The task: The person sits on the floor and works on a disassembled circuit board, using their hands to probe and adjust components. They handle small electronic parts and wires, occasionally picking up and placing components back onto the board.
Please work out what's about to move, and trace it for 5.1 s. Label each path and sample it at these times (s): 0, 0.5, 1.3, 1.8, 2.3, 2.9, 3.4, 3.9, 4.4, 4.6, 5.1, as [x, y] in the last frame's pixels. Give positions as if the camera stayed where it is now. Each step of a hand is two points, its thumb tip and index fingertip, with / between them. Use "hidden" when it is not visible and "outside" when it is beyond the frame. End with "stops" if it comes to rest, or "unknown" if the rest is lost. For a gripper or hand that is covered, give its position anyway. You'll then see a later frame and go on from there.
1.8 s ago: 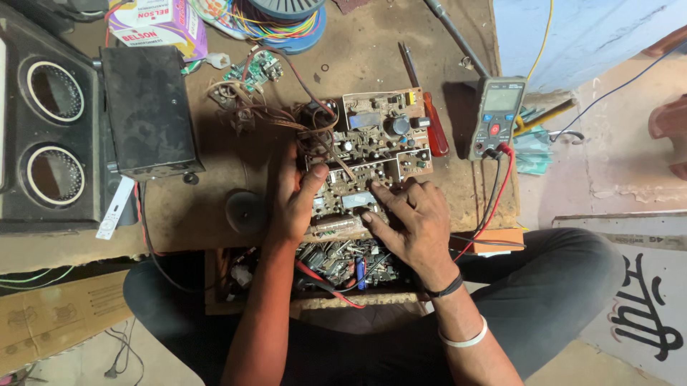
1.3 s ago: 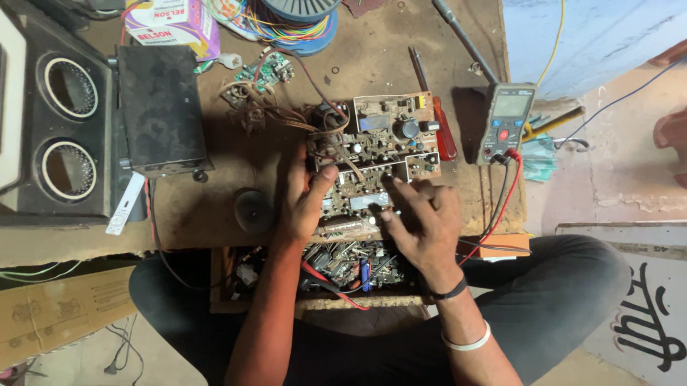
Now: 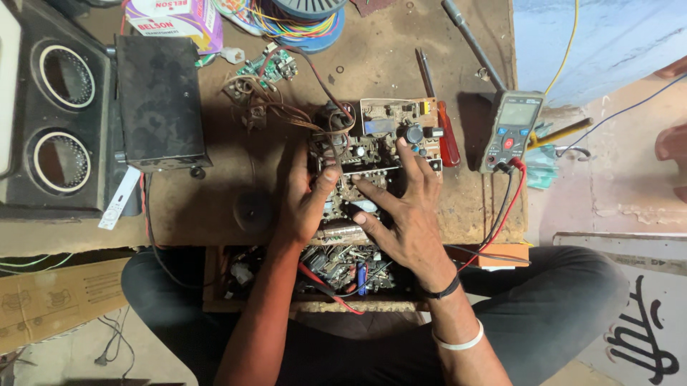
left hand: [335, 168]/[326, 127] [335, 168]/[331, 136] stops
right hand: [354, 219]/[359, 184] [358, 217]/[370, 179] [360, 214]/[371, 182] [360, 208]/[373, 178] [369, 203]/[389, 174] [385, 200]/[393, 184] [383, 201]/[395, 174] [380, 202]/[388, 175] [386, 202]/[394, 181] [386, 200]/[393, 181] [397, 205]/[396, 188]

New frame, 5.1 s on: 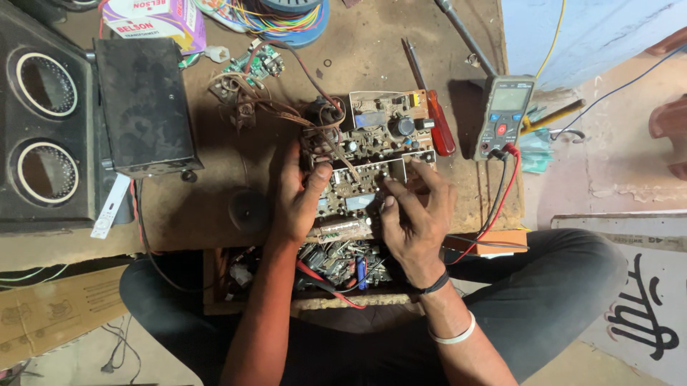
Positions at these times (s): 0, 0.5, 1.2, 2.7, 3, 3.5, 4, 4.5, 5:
right hand: [392, 198]/[390, 180] [390, 196]/[391, 180] [365, 221]/[381, 195] [348, 232]/[356, 201] [354, 236]/[352, 209] [354, 229]/[366, 193] [350, 231]/[366, 186] [347, 231]/[347, 196] [340, 232]/[341, 191]

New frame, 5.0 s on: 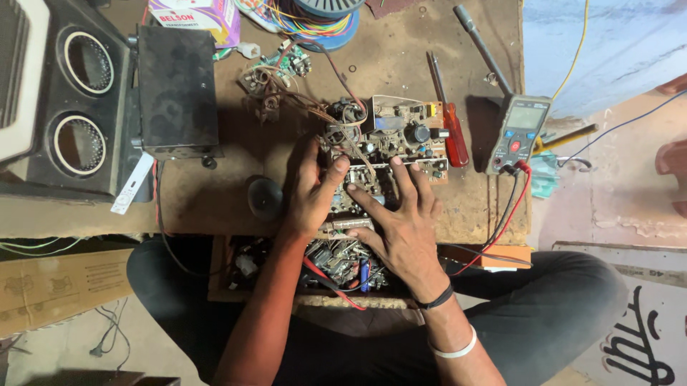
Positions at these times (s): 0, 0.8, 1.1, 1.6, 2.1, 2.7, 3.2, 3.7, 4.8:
large brown circuit board: [382, 167] [382, 167] [382, 166] [384, 167] [384, 169] [341, 162] [338, 157] [337, 161] [379, 169]
left hand: [346, 159]/[337, 140] [346, 160]/[335, 135] [344, 160]/[340, 141] [342, 165]/[336, 137] [342, 166]/[340, 142] [282, 154]/[285, 138] [284, 121]/[288, 106] [284, 120]/[286, 104] [335, 157]/[333, 123]
right hand: [347, 232]/[353, 193] [353, 234]/[357, 202] [354, 237]/[361, 199] [341, 237]/[348, 201] [413, 206]/[416, 197] [371, 218]/[370, 195] [359, 219]/[357, 202] [363, 218]/[363, 187] [388, 196]/[392, 189]

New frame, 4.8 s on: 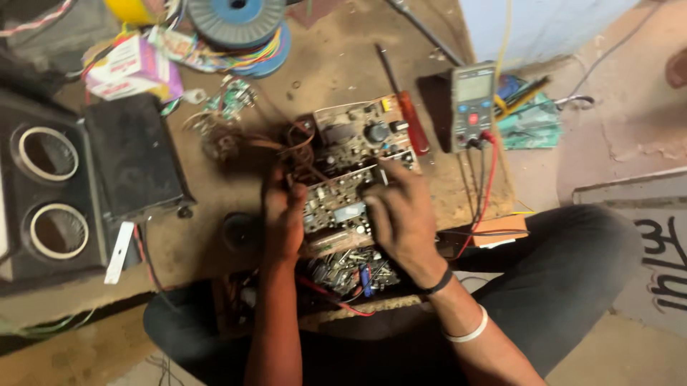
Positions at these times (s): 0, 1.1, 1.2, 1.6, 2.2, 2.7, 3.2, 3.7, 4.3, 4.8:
large brown circuit board: [352, 175] [354, 177] [349, 178] [316, 177] stops
left hand: [303, 175]/[298, 141] [306, 186]/[305, 149] [302, 183]/[291, 141] [261, 172]/[251, 143] [263, 175]/[267, 138] [273, 185]/[278, 141] [268, 172]/[269, 134] [267, 180]/[271, 140] [273, 166]/[269, 138] [270, 174]/[273, 146]
right hand: [369, 198]/[371, 191] [361, 208]/[362, 195] [352, 210]/[358, 197] [328, 212]/[339, 203] [331, 208]/[335, 202] [330, 210]/[338, 198] [326, 207]/[333, 199] [328, 209]/[333, 199] [336, 207]/[339, 197] [342, 207]/[345, 196]

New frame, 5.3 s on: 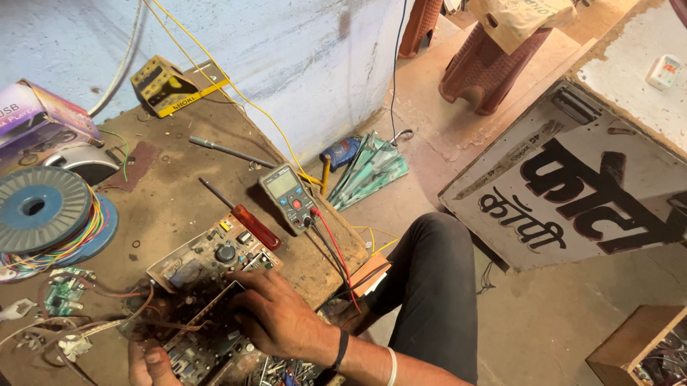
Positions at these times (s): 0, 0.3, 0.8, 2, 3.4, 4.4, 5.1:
large brown circuit board: [205, 307] [206, 305] [208, 307] [202, 307] [235, 289] stops
left hand: [143, 331]/[144, 296] [145, 318]/[136, 289] [150, 330]/[140, 291] [150, 312]/[154, 294] [184, 331]/[184, 294] [190, 324]/[181, 290] [193, 319]/[180, 286]
right hand: [242, 323]/[236, 305] [243, 324]/[242, 313] [246, 323]/[244, 311] [238, 313]/[238, 298] [265, 302]/[261, 297] [257, 310]/[251, 298] [273, 289]/[271, 283]

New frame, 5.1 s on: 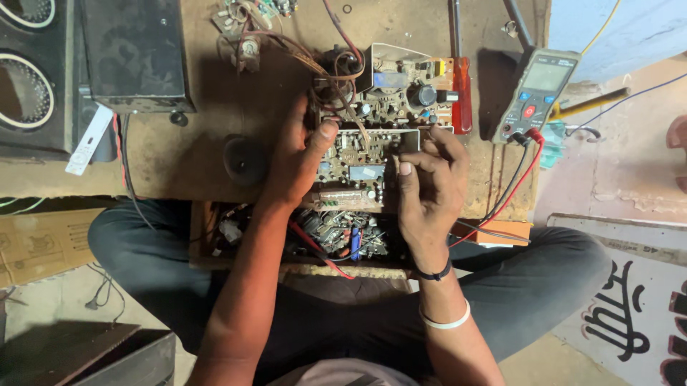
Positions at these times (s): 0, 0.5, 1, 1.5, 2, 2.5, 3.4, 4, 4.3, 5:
right hand: [403, 162]/[407, 156] [404, 177]/[403, 165] [386, 191]/[383, 178] [385, 190]/[384, 179] [385, 189]/[383, 182] [388, 193]/[383, 186] [379, 186]/[409, 138] [409, 182]/[438, 129] [390, 184]/[426, 128] [397, 193]/[390, 185]

